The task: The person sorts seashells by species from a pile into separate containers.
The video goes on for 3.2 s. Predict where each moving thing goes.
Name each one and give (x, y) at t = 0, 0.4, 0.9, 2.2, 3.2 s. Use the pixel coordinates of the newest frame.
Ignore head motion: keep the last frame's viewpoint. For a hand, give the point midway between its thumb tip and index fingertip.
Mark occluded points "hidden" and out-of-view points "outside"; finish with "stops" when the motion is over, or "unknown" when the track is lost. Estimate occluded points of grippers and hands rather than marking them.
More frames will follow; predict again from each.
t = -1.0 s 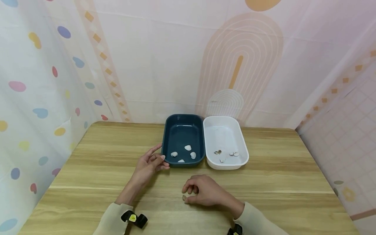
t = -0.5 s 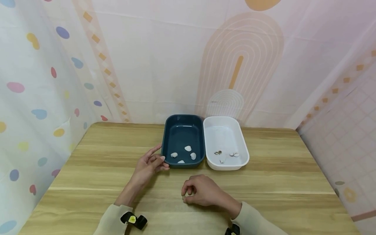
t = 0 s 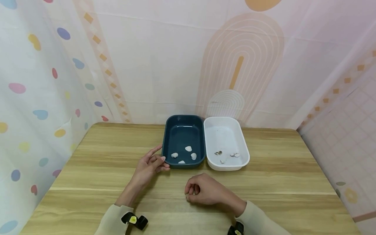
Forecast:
small brownish seashell: (187, 196) (192, 192) (200, 176) (225, 147) (224, 152)
right hand: (179, 195) (184, 189) (192, 176) (216, 147) (220, 143)

